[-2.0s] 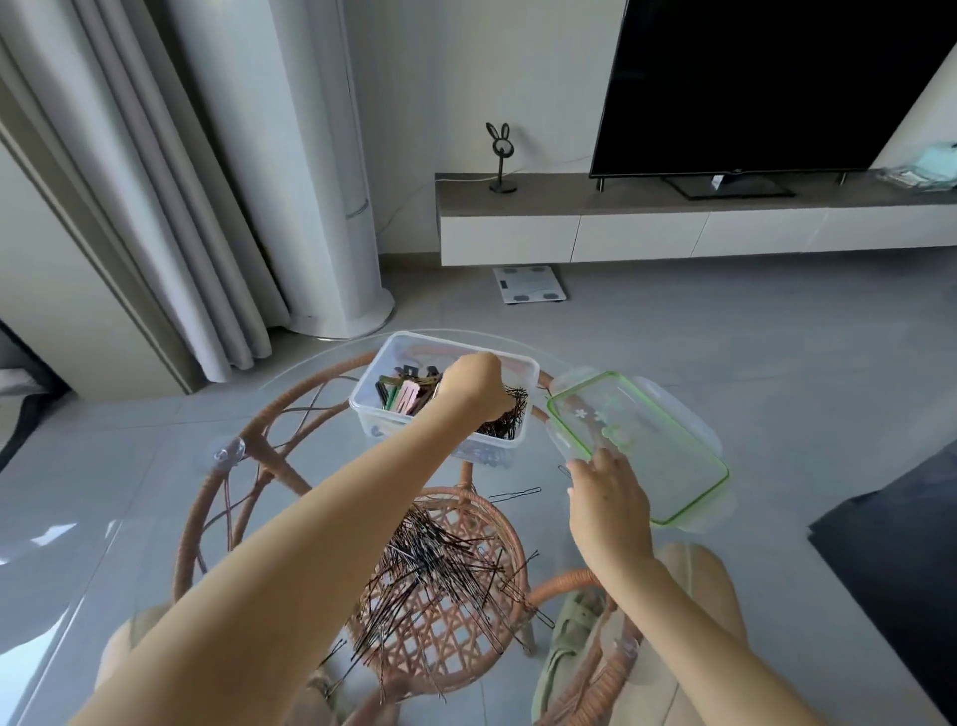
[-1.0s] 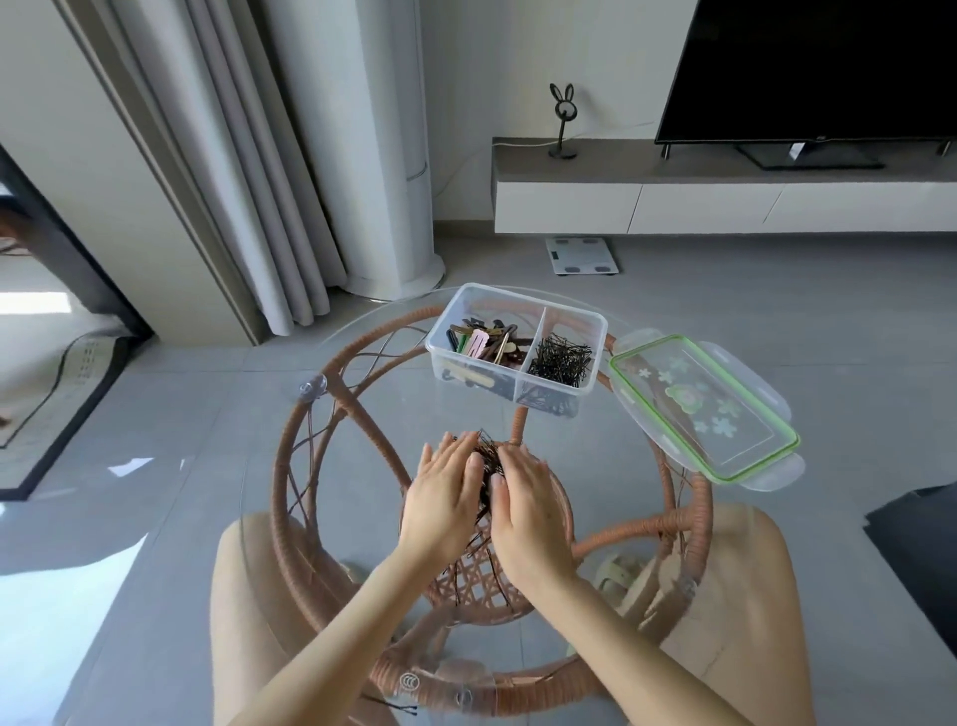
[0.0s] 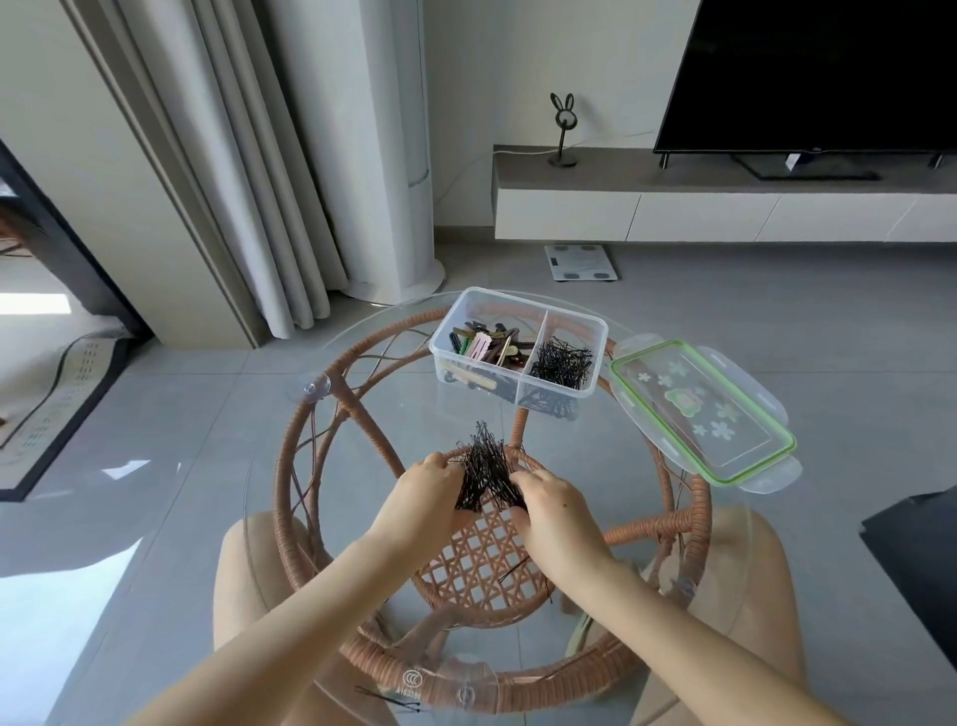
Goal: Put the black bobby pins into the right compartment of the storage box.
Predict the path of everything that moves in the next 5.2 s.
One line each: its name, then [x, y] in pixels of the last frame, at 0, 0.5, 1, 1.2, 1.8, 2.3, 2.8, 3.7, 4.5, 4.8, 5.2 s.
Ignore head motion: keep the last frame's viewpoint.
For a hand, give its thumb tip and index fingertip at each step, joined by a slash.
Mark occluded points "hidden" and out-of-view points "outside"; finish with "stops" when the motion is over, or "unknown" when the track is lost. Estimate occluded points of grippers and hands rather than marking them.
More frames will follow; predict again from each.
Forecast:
bunch of black bobby pins: [486, 472] [495, 470] [487, 468] [485, 464] [499, 467] [499, 467] [472, 478] [491, 516] [482, 503] [483, 492] [482, 488]
left hand: [474, 506]/[458, 479] [449, 483]/[437, 493] [456, 438]/[449, 442] [467, 418]/[462, 426] [553, 334]/[558, 338] [524, 329]/[520, 355] [438, 448]/[436, 426] [462, 460]/[481, 452] [475, 527]/[455, 495] [457, 514]/[441, 524] [454, 479]/[440, 479]
right hand: [521, 499]/[511, 466] [558, 485]/[553, 459] [591, 360]/[585, 375] [560, 335]/[571, 355] [622, 468]/[632, 458] [578, 456]/[579, 463] [497, 442]/[511, 417] [517, 546]/[525, 478] [480, 533]/[503, 490] [513, 501]/[514, 488] [538, 485]/[548, 493]

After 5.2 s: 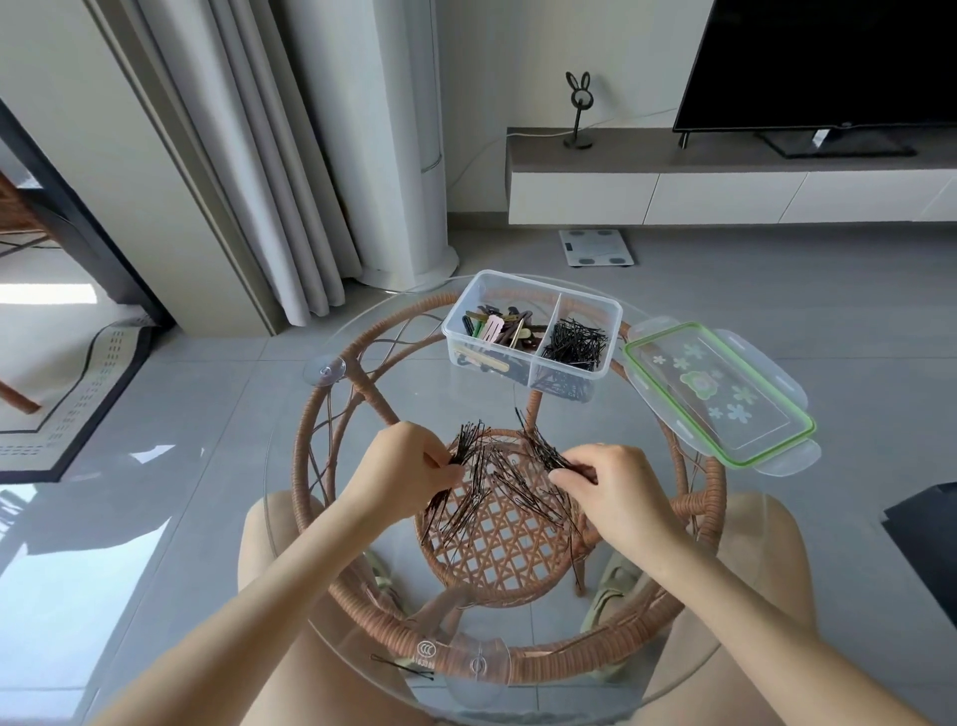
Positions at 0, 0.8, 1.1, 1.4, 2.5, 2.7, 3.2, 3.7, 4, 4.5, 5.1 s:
bunch of black bobby pins: [493, 469] [513, 368] [579, 320] [581, 347] [481, 485] [477, 484] [486, 499] [489, 489] [501, 450] [541, 353] [583, 347]
left hand: [466, 460]/[453, 460] [526, 347]/[516, 364] [570, 316]/[558, 325] [590, 330]/[562, 322] [477, 450]/[475, 428] [503, 522]/[453, 456] [467, 504]/[458, 481] [453, 492]/[444, 497] [455, 452]/[451, 454] [506, 367]/[498, 393] [582, 324]/[566, 334]
right hand: [550, 466]/[560, 474] [588, 313]/[594, 340] [631, 325]/[621, 356] [648, 355]/[635, 385] [535, 445]/[518, 424] [498, 428]/[472, 414] [501, 506]/[491, 481] [525, 473]/[525, 473] [548, 430]/[546, 433] [588, 327]/[601, 342] [627, 347]/[603, 347]

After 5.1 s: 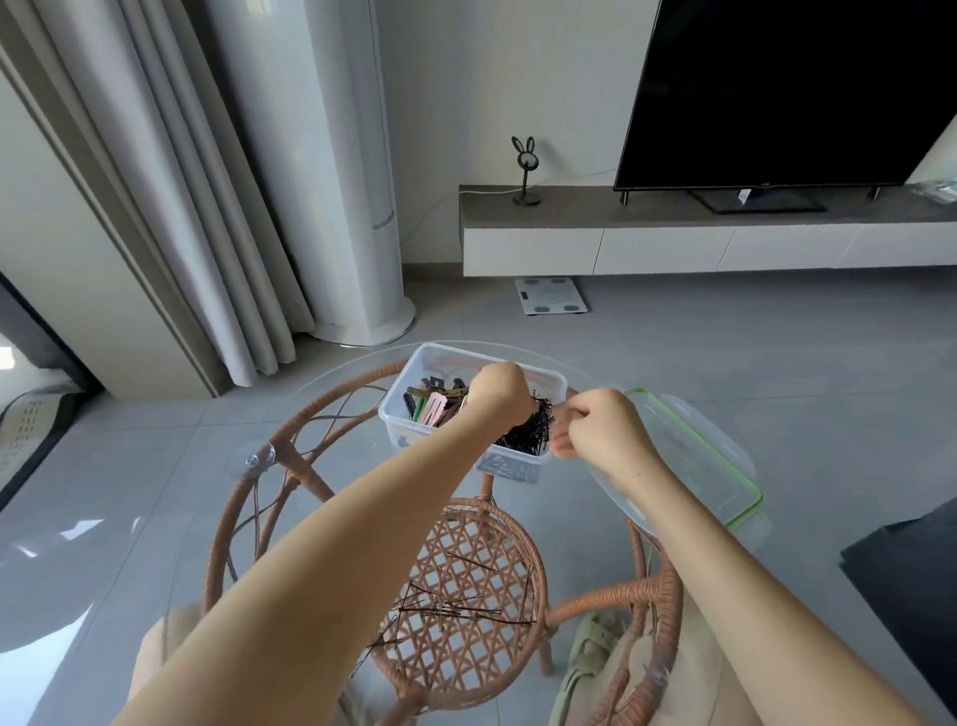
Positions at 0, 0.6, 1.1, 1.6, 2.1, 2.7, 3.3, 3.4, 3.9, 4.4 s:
bunch of black bobby pins: [529, 422] [443, 604] [439, 604] [393, 620] [407, 619] [520, 494] [514, 444] [516, 452] stops
left hand: [526, 400]/[511, 410] [379, 583]/[368, 572] [404, 649]/[395, 548] [371, 645]/[375, 582] [420, 639]/[393, 566] [385, 657]/[397, 645] [504, 402]/[496, 409] [509, 393]/[508, 404] [419, 603]/[423, 585] [467, 462]/[469, 493]
right hand: [571, 426]/[547, 427] [529, 587]/[532, 564] [444, 625]/[474, 532] [403, 616]/[399, 585] [458, 597]/[433, 579] [517, 462]/[514, 440] [570, 407]/[559, 429] [572, 420]/[560, 435] [468, 627]/[477, 604] [561, 424]/[557, 452]

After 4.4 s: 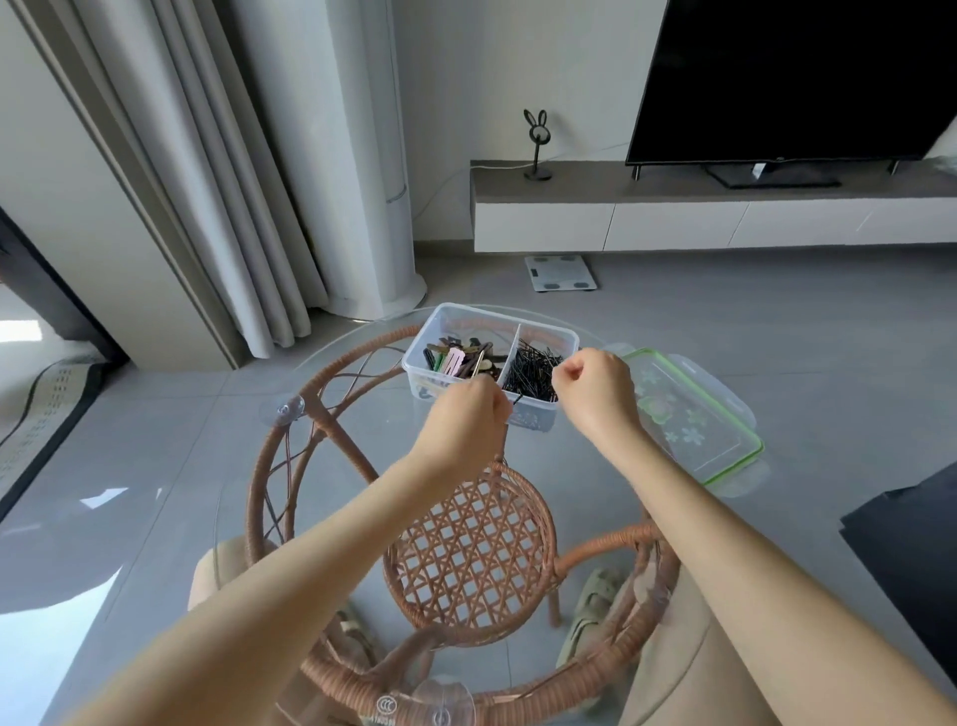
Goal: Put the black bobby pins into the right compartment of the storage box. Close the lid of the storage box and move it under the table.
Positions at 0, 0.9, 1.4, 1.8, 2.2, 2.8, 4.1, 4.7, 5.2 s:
clear plastic storage box: [490, 365] [483, 396] [475, 429] [475, 429] [475, 429] [475, 429] [475, 432] [468, 452] [465, 458]
clear lid with green rim: [677, 422] [696, 377] [501, 402] [471, 405] [475, 407] [473, 416] [476, 419] [471, 440] [469, 445]
left hand: [486, 404]/[489, 428] [492, 426]/[496, 435] [402, 347]/[409, 359] [393, 381]/[390, 391] [395, 383]/[372, 405] [402, 393]/[381, 399] [389, 387]/[389, 447] [418, 360]/[393, 402] [419, 429]/[375, 479]
right hand: [574, 371]/[570, 396] [731, 382]/[720, 388] [543, 304]/[526, 316] [516, 360]/[540, 335] [554, 367]/[577, 347] [554, 384]/[571, 371] [548, 387]/[568, 422] [539, 452]/[564, 503] [516, 397]/[532, 385]

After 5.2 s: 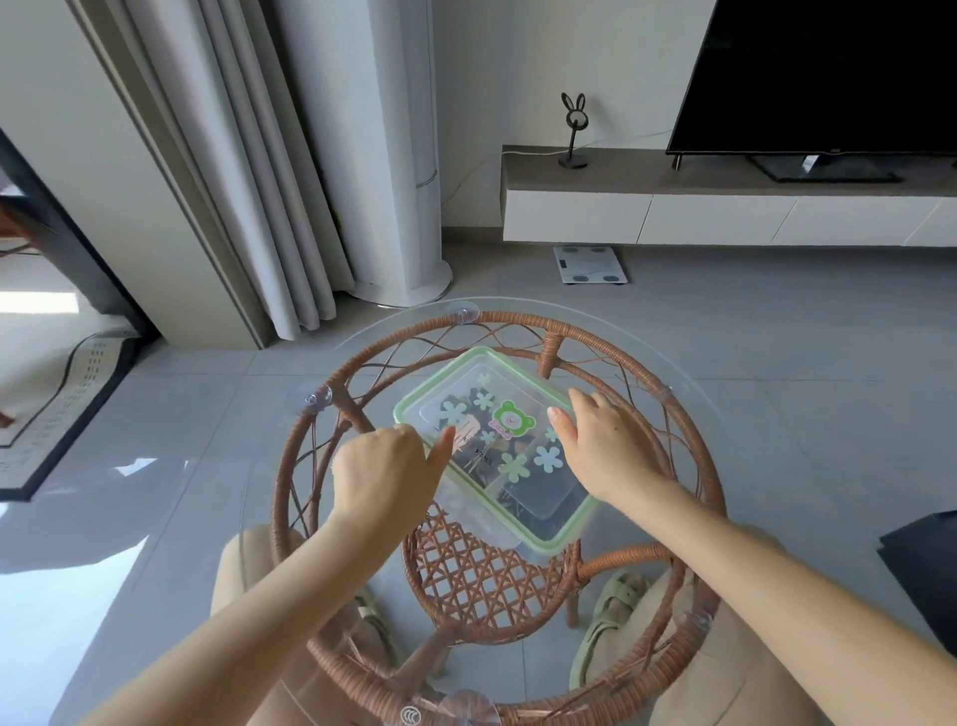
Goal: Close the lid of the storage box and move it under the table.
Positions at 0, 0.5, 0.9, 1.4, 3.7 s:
clear plastic storage box: [498, 461] [511, 461] [497, 443] [488, 445] [465, 547]
clear lid with green rim: [501, 446] [512, 448] [497, 433] [487, 432] [464, 540]
left hand: [451, 429]/[405, 479] [432, 436]/[429, 466] [434, 374]/[447, 437] [426, 451]/[451, 485] [443, 555]/[447, 569]
right hand: [554, 400]/[569, 387] [539, 380]/[574, 419] [547, 400]/[579, 436] [531, 439]/[546, 476] [522, 426]/[534, 401]

